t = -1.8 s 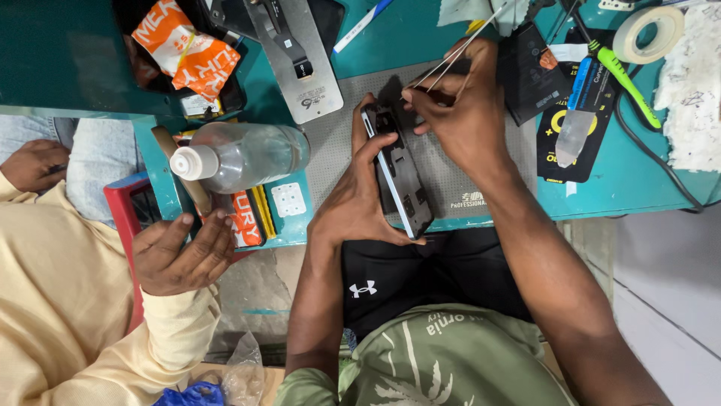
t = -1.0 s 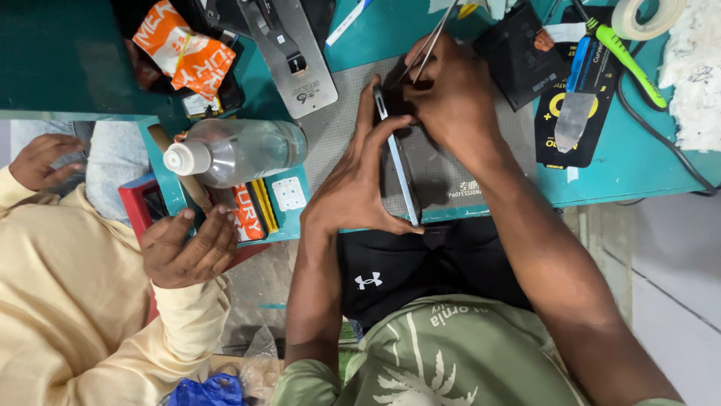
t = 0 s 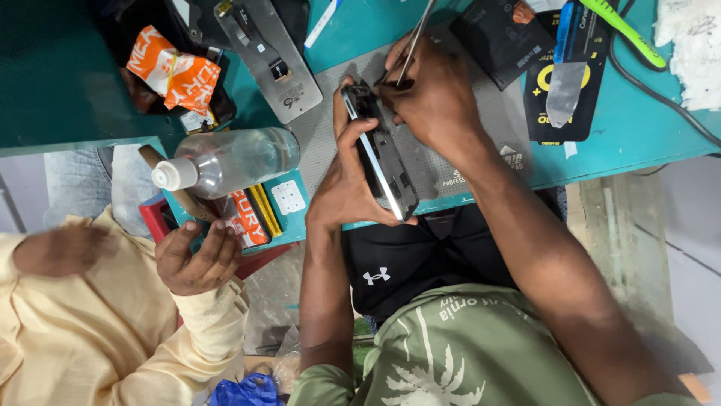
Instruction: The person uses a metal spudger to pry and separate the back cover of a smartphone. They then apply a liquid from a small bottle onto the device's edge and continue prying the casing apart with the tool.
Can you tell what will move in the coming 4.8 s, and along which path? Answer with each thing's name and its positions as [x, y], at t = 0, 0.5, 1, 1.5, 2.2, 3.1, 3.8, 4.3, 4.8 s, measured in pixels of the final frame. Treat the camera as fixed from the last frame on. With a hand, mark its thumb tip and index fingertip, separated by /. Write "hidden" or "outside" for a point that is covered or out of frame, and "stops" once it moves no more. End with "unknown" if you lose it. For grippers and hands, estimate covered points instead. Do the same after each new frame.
opened smartphone body: [381, 150] [376, 153] [376, 153] [377, 154] [378, 152] [374, 151] [372, 152] [362, 136] [362, 129]
metal tweezers: [412, 43] [409, 50] [412, 53] [417, 64] [435, 78] [443, 125] [459, 162] [501, 192] [462, 210]
left hand: [416, 224]/[367, 117] [409, 224]/[362, 119] [410, 224]/[364, 117] [413, 223]/[364, 118] [410, 222]/[366, 121] [407, 223]/[360, 120] [408, 223]/[358, 121] [403, 209]/[344, 104] [403, 206]/[346, 100]
right hand: [377, 86]/[392, 67] [379, 95]/[391, 72] [382, 98]/[394, 77] [386, 106]/[397, 88] [397, 126]/[405, 105] [404, 164]/[419, 147] [415, 193]/[429, 179] [436, 195]/[451, 182] [442, 201]/[440, 182]

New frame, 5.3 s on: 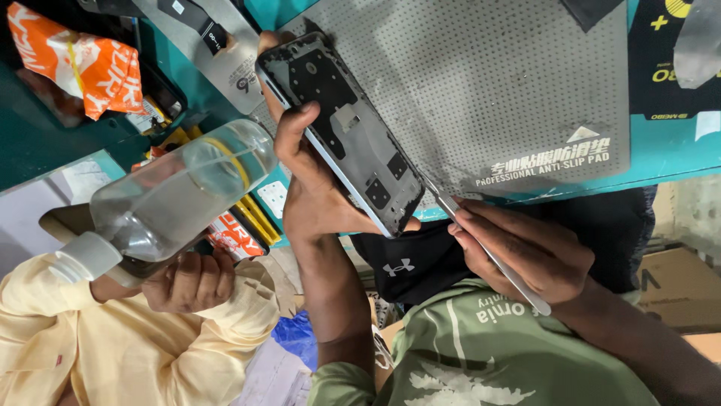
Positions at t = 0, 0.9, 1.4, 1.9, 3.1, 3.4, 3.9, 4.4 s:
opened smartphone body: [341, 133] [343, 134] [341, 133] [336, 145] [343, 153] [341, 154] [334, 156] [342, 147]
metal tweezers: [487, 248] [472, 254] [448, 240] [455, 253] [448, 216] [473, 201] [456, 214] [445, 221]
left hand: [420, 222]/[304, 107] [422, 222]/[304, 106] [415, 214]/[309, 106] [416, 223]/[298, 113] [419, 231]/[301, 124] [418, 236]/[300, 126] [418, 235]/[293, 128] [425, 224]/[299, 116]
right hand: [457, 228]/[468, 212] [449, 228]/[450, 217] [421, 209]/[423, 194] [423, 226]/[424, 211] [416, 200]/[415, 171] [447, 204]/[445, 155] [440, 211]/[435, 178] [437, 208]/[426, 192]

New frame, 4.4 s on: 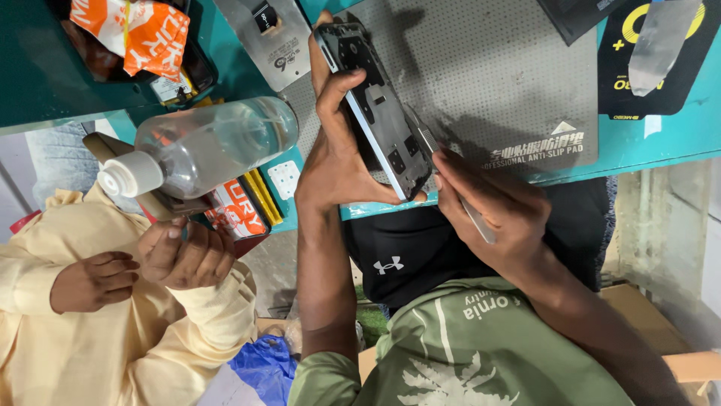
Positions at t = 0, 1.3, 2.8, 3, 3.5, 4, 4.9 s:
metal tweezers: [454, 183] [435, 148] [409, 117] [428, 139] [421, 140] [459, 170] [495, 218]
right hand: [445, 176]/[443, 152] [415, 136]/[410, 99] [392, 108]/[385, 74] [411, 131]/[406, 99] [404, 130]/[398, 95] [443, 171]/[430, 136] [477, 223]/[467, 191]

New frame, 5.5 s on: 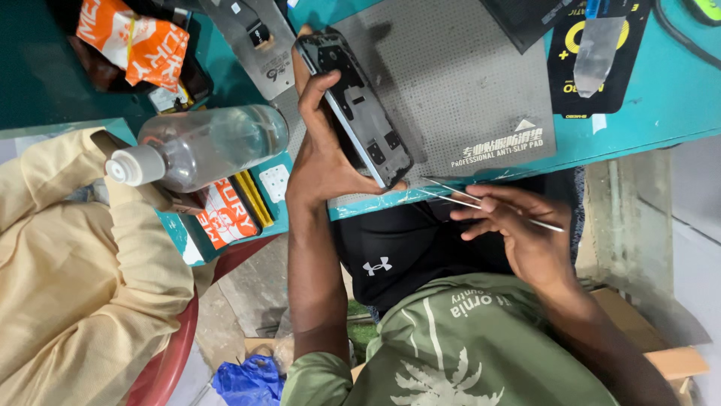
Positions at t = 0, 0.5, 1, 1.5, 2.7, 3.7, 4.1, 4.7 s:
opened smartphone body: [355, 111] [356, 110] [354, 127] stops
metal tweezers: [490, 206] [493, 229] [443, 193] [443, 193] [443, 193] [443, 193] [443, 193] [496, 182]
left hand: [408, 188]/[331, 75] [411, 191]/[333, 74] [413, 198]/[328, 92] [416, 199]/[337, 80] [412, 199]/[333, 80] [411, 202]/[337, 84] [411, 202]/[334, 76] [412, 201]/[331, 83]
right hand: [492, 202]/[475, 186] [524, 203]/[519, 180] [530, 179]/[524, 190] [456, 145]/[448, 127] [542, 154]/[552, 135] [461, 108]/[468, 105] [479, 74]/[487, 77] [555, 149]/[571, 133]

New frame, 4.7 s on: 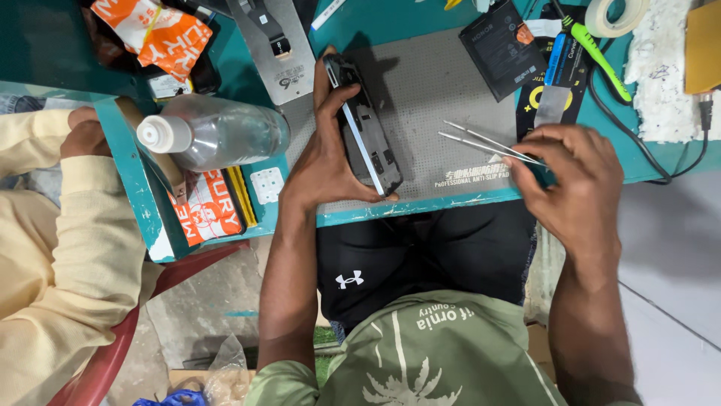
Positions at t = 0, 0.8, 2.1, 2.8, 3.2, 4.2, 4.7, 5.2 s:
metal tweezers: [498, 148] [511, 154] [460, 201] [447, 196] [464, 202] [465, 194] [450, 207] [449, 208]
left hand: [396, 201]/[353, 86] [396, 199]/[368, 81] [396, 193]/[364, 77] [398, 194]/[363, 81] [397, 195]/[368, 76] stops
right hand: [509, 161]/[521, 147] [491, 171]/[489, 149] [433, 222]/[433, 189] [422, 211]/[425, 182] [438, 220]/[438, 191] [437, 215]/[436, 181] [422, 225]/[427, 185] [421, 220]/[427, 188]

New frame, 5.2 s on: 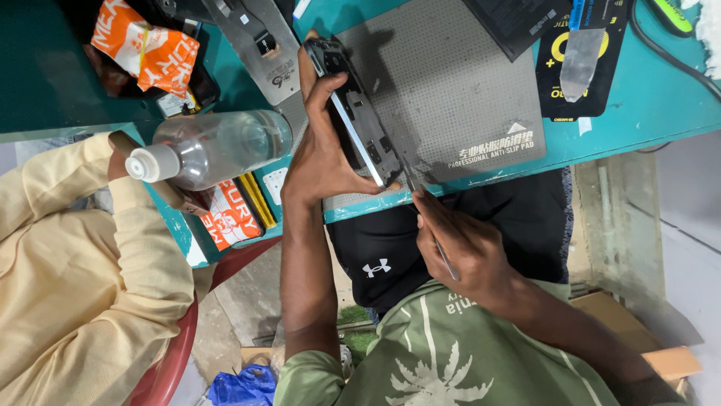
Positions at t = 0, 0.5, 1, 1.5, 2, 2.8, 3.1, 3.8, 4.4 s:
metal tweezers: [430, 226] [430, 214] [432, 215] [407, 164] [432, 180] [433, 177] [433, 178] [417, 152] [394, 128]
left hand: [404, 188]/[337, 71] [399, 187]/[334, 76] [403, 186]/[337, 73] [393, 171]/[335, 73] [396, 186]/[332, 73] [406, 183]/[343, 60] [407, 177]/[349, 59] [405, 159]/[351, 58] [399, 155]/[345, 68]
right hand: [425, 220]/[422, 189] [422, 212]/[420, 178] [426, 212]/[422, 177] [398, 164]/[393, 127] [425, 179]/[420, 150] [426, 176]/[423, 149] [427, 178]/[423, 151] [410, 154]/[405, 114] [388, 128]/[380, 85]

